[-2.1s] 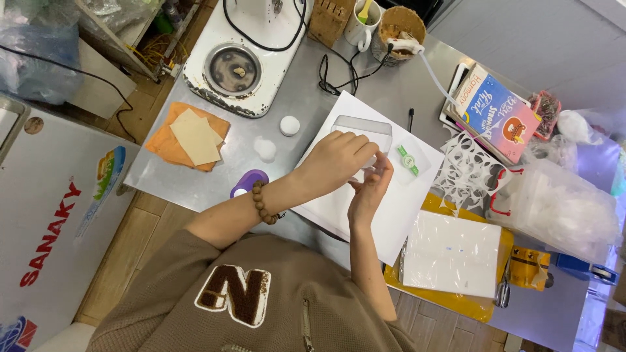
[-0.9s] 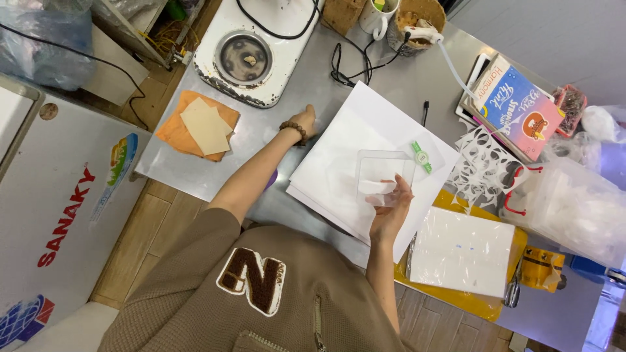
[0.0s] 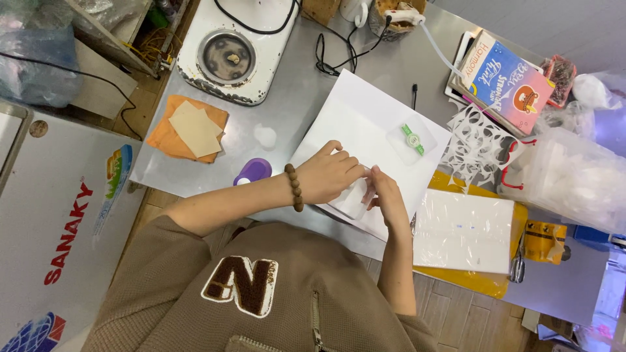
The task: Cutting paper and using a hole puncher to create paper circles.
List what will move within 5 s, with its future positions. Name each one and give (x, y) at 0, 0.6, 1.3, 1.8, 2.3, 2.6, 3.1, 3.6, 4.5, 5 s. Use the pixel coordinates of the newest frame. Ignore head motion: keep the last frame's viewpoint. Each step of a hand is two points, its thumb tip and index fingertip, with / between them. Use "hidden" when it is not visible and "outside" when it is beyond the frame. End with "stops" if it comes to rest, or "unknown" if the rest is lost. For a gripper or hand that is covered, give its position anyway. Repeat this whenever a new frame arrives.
clear plastic box: (354, 194) (361, 177) (354, 177) (329, 142) (288, 88) (294, 101) (303, 109) stops
stack of white paper circles: hidden hidden (344, 178) (321, 144) (286, 90) (291, 101) (301, 111) stops
clear lid with green label: (412, 139) (412, 139) (412, 139) (412, 139) (412, 139) (412, 139) (412, 139) (410, 155) (498, 245) (498, 245)
white paper sheet: (357, 156) (357, 156) (357, 156) (357, 156) (357, 156) (357, 156) (357, 156) (370, 176) (390, 194) (387, 178)
left hand: (342, 182)/(358, 173) (340, 194)/(354, 185) (326, 201)/(352, 164) (309, 162)/(327, 115) (280, 109)/(283, 62) (284, 120)/(290, 76) (335, 158)/(334, 124) (322, 157)/(310, 135) (324, 157)/(324, 145) (319, 154)/(313, 144)
right hand: (378, 167)/(361, 178) (392, 165)/(378, 161) (382, 159)/(376, 152) (368, 139)/(367, 120) (399, 178)/(402, 163) (413, 192)/(418, 180) (400, 164)/(441, 140) (400, 169)/(447, 149) (452, 205)/(477, 179) (428, 184)/(434, 175)

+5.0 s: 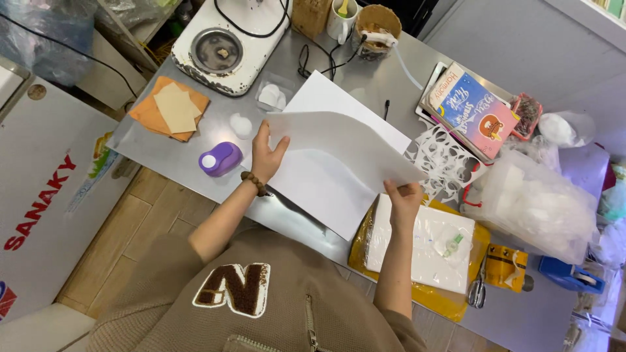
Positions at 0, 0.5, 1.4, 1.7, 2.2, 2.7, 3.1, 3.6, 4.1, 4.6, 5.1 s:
white paper sheet: (337, 150) (352, 160) (352, 161) (353, 155) (352, 170) (350, 176) (357, 183) (380, 194) (370, 205) (360, 206) (350, 204)
purple hole puncher: (220, 159) (220, 159) (220, 159) (220, 159) (220, 159) (220, 159) (220, 159) (228, 154) (302, 140) (321, 146) (321, 146)
left hand: (287, 136)/(283, 126) (303, 128)/(302, 118) (303, 138)/(304, 127) (301, 138)/(302, 127) (292, 152)/(296, 140) (300, 145)/(307, 134) (257, 123)/(261, 126) (234, 170)/(224, 142) (296, 152)/(310, 127) (309, 158)/(328, 132) (325, 164)/(321, 138)
right hand: (390, 180)/(396, 172) (393, 186)/(405, 179) (374, 193)/(384, 187) (376, 191)/(381, 188) (378, 211)/(386, 200) (376, 216)/(386, 204) (381, 217)/(391, 209) (399, 232)/(410, 224) (394, 240)/(403, 232) (386, 237)/(391, 231) (378, 227)/(383, 222)

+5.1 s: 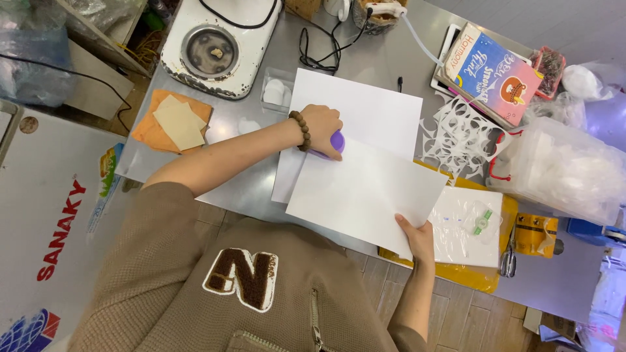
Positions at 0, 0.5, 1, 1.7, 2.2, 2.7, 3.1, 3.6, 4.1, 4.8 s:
white paper sheet: (366, 194) (363, 196) (364, 197) (365, 200) (361, 204) (363, 205) (376, 202) (405, 208) (401, 190) (387, 183)
purple hole puncher: (330, 144) (332, 137) (333, 133) (332, 131) (329, 137) (327, 143) (336, 134) (340, 127) stops
left hand: (336, 161)/(329, 133) (336, 158)/(325, 133) (336, 157)/(327, 132) (335, 156)/(325, 131) (336, 161)/(323, 138) (332, 160)/(324, 142) (341, 164)/(354, 113) (345, 155)/(352, 116) (340, 154)/(355, 119) (337, 153)/(352, 121)
right hand: (398, 217)/(402, 209) (398, 217)/(400, 212) (398, 217)/(400, 213) (397, 217)/(400, 212) (395, 220)/(398, 215) (396, 221)/(398, 219) (408, 223)/(412, 217) (435, 233)/(438, 226) (428, 219)/(433, 211) (419, 209)/(423, 203)

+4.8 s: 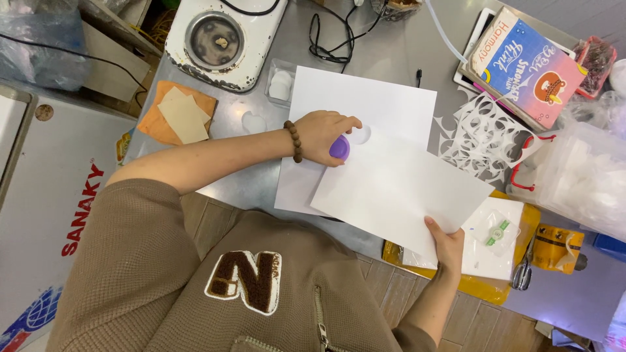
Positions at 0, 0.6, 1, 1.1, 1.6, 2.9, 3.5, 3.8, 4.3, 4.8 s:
white paper sheet: (396, 188) (381, 183) (379, 186) (380, 185) (387, 183) (390, 159) stops
left hand: (340, 162)/(358, 128) (343, 167)/(344, 130) (340, 163)/(335, 139) (339, 161)/(334, 138) (340, 163)/(353, 119) (336, 163)/(348, 128) (336, 159)/(346, 132) (335, 159)/(343, 132) (335, 159)/(344, 132) (336, 161)/(339, 138)
right hand: (428, 219)/(433, 211) (414, 205)/(417, 198) (413, 207)/(416, 200) (413, 207)/(415, 203) (416, 206)/(419, 200) (418, 186)/(422, 180) stops

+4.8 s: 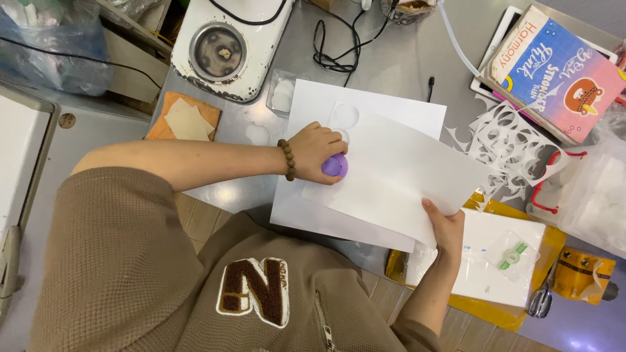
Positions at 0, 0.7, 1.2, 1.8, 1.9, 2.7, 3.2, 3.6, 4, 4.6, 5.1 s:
white paper sheet: (394, 173) (413, 171) (412, 162) (408, 163) (409, 164) (428, 194) (427, 195) (422, 197) (425, 198) (427, 200) (436, 206)
purple hole puncher: (333, 165) (330, 158) (330, 163) (328, 171) (327, 172) (330, 170) (342, 174) (343, 177) (345, 177) (344, 178) (337, 175)
large white backing sheet: (357, 165) (357, 165) (357, 165) (357, 165) (357, 165) (351, 189) (355, 192) (355, 193) (355, 193) (357, 190) (359, 187)
left hand: (337, 179)/(340, 155) (341, 174)/(359, 131) (344, 168)/(362, 135) (334, 165)/(351, 151) (332, 165)/(346, 154) (333, 206)/(335, 189) (337, 167)/(356, 156) (338, 170)/(356, 162) (343, 172)/(354, 159) (341, 176)/(352, 159) (333, 174)/(345, 157)
right hand: (425, 201)/(429, 195) (436, 207)/(445, 200) (432, 196)/(440, 189) (430, 195)/(437, 188) (430, 195)/(437, 188) (447, 239)/(456, 232) (447, 234)/(459, 226) (442, 236)/(454, 228) (444, 239)/(455, 231) (444, 241)/(454, 233) (451, 246)/(462, 239)

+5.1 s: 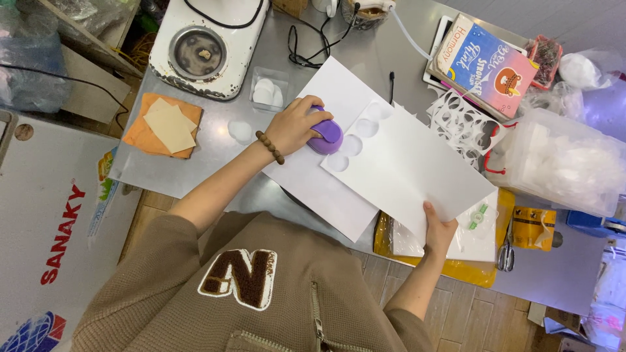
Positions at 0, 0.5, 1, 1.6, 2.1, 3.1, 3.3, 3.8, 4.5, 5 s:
white paper sheet: (408, 171) (449, 174) (397, 142) (386, 159) (390, 145) (364, 187) (358, 187) (344, 182) (346, 172) (340, 173)
purple hole puncher: (324, 134) (322, 131) (315, 123) (315, 123) (315, 123) (331, 132) (332, 131) (329, 129) (327, 126) (318, 128)
large white backing sheet: (342, 149) (346, 147) (346, 147) (346, 147) (346, 147) (346, 147) (346, 147) (348, 139) (347, 134) (339, 133)
left hand: (319, 137)/(329, 119) (329, 150)/(333, 115) (355, 155)/(358, 149) (335, 148)/(335, 134) (336, 147)/(336, 132) (347, 125)/(347, 116) (349, 125)/(348, 112) (348, 121)/(341, 119) (342, 132)/(336, 115) (324, 138)/(324, 115)
right hand: (426, 203)/(433, 197) (443, 210)/(455, 205) (383, 195)/(393, 190) (412, 185)/(422, 167) (390, 175)/(394, 171) (381, 206)/(384, 200) (377, 204)/(381, 197) (364, 192)/(369, 186) (365, 183)/(369, 174) (359, 183)/(361, 175)

